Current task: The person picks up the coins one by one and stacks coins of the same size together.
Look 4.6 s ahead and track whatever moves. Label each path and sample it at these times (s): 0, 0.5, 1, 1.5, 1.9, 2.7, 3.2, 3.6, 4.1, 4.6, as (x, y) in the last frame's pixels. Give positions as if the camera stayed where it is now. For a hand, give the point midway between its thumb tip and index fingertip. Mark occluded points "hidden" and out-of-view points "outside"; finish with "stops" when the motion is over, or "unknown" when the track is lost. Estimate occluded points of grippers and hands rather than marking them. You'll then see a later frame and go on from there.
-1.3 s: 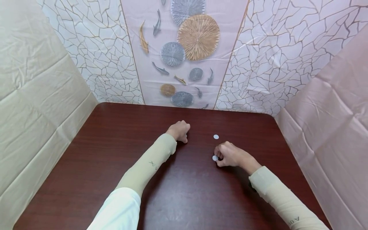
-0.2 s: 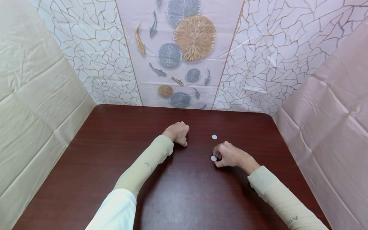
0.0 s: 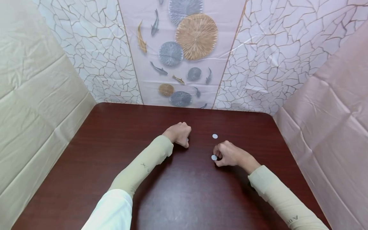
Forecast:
small silver coin: hidden (187, 146) (186, 154) stops
left hand: (189, 141) (188, 146) (187, 155) stops
right hand: (219, 158) (219, 158) (218, 158) (219, 147) (221, 139) (219, 137) stops

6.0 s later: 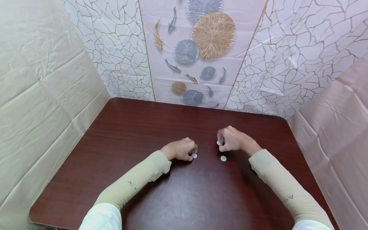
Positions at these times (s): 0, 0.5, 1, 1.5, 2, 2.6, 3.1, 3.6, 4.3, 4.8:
small silver coin: (219, 142) (213, 148) (205, 152) (200, 155) (197, 156) stops
right hand: (224, 144) (218, 148) (210, 152) (204, 156) (202, 158) stops

